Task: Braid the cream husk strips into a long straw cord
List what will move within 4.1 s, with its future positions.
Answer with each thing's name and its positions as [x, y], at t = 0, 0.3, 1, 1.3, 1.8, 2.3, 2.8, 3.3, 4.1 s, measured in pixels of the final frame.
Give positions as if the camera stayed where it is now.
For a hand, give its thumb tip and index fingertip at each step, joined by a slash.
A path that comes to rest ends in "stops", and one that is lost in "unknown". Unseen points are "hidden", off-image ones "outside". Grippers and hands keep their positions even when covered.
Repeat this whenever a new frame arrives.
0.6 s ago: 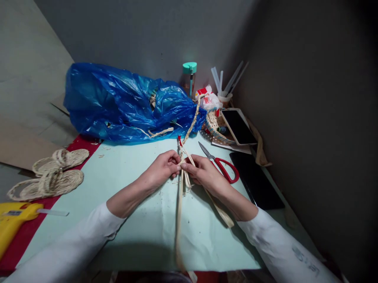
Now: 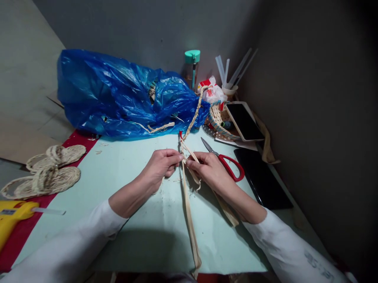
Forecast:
cream husk strip: [217, 196] [221, 198] [220, 195] [188, 156] [185, 159] [187, 154] [205, 197] [205, 203] [217, 206]
left hand: [186, 157]/[183, 161] [184, 157]/[185, 161] [185, 157]/[184, 162] [181, 161]/[185, 161] [183, 159]/[184, 160] [182, 162]/[185, 162] [182, 172]/[186, 176] [182, 155]/[179, 155] [182, 163]/[181, 170]
right hand: [190, 162]/[192, 171] [188, 158]/[189, 168] [189, 158]/[191, 169] [188, 162]/[187, 168] [185, 162]/[180, 161] [181, 157]/[186, 170] [181, 162]/[184, 172] [181, 162]/[178, 166] [192, 156]/[193, 168]

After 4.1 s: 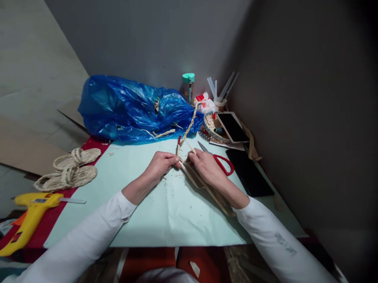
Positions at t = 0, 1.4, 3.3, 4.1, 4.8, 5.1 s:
left hand: [182, 159]/[182, 165] [180, 160]/[180, 164] [180, 160]/[178, 161] [178, 162]/[176, 171] [187, 168]/[184, 174] [187, 158]/[185, 162]
right hand: [190, 153]/[191, 163] [184, 162]/[187, 170] [179, 157]/[181, 166] [181, 158]/[187, 167] [181, 160]/[183, 164] [182, 158]/[184, 159]

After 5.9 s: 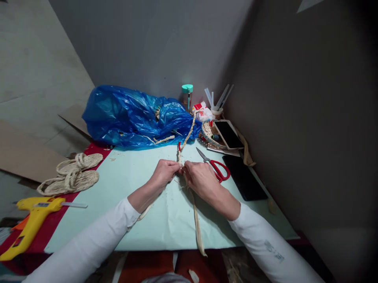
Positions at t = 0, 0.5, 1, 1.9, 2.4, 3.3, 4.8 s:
left hand: [183, 166]/[180, 173] [182, 166]/[183, 169] [181, 169]/[182, 169] [187, 179]/[188, 183] [184, 168]/[184, 166] [182, 168]/[183, 173] [185, 168]/[184, 171]
right hand: [188, 171]/[188, 173] [180, 182]/[177, 182] [178, 165]/[178, 171] [180, 169]/[177, 171] [181, 169]/[179, 177] [185, 163]/[183, 170] [181, 170]/[182, 178]

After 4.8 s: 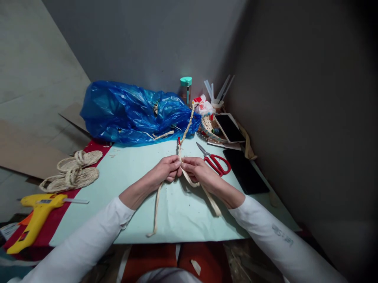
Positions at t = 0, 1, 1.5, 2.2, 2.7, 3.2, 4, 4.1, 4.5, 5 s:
left hand: [184, 163]/[184, 166] [185, 167]/[183, 172] [180, 170]/[177, 178] [180, 165]/[178, 172] [185, 167]/[183, 169] [182, 167]/[181, 172] [182, 171]/[182, 169] [181, 171]/[180, 170] [187, 180]/[187, 185] [182, 164]/[178, 161]
right hand: [180, 165]/[181, 173] [180, 161]/[183, 171] [181, 165]/[189, 177] [179, 169]/[178, 179] [180, 171]/[181, 175] [181, 174]/[184, 182] [177, 167]/[179, 174] [178, 167]/[183, 175] stops

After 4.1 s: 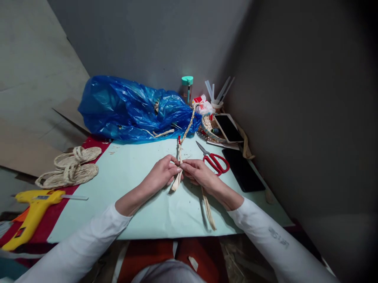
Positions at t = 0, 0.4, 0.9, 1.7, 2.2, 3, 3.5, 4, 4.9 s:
red-handled scissors: [212, 157] [212, 157] [212, 157] [212, 157] [212, 157] [200, 160] [205, 169] [205, 169] [196, 172]
left hand: [182, 168]/[181, 168] [188, 177]/[188, 182] [183, 161]/[179, 159] [183, 164]/[179, 168] [179, 164]/[174, 168] [175, 159]/[168, 164] [173, 156]/[164, 162] [175, 158]/[169, 162] [179, 162]/[179, 164]
right hand: [180, 164]/[184, 172] [182, 166]/[183, 175] [182, 165]/[183, 173] [188, 171]/[185, 170] [190, 174]/[189, 170] [202, 169]/[197, 153] [208, 176]/[203, 166] [210, 174]/[203, 164] [202, 180]/[198, 170]

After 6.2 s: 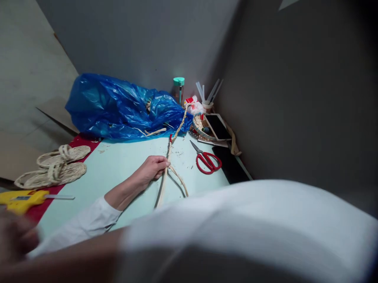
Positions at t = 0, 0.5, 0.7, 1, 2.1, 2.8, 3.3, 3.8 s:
left hand: [172, 164]/[168, 168] [171, 164]/[166, 167] [169, 165]/[164, 169] [169, 162]/[161, 166] [173, 170]/[176, 171] [173, 165]/[170, 158] [172, 168]/[170, 175] [169, 156]/[169, 159]

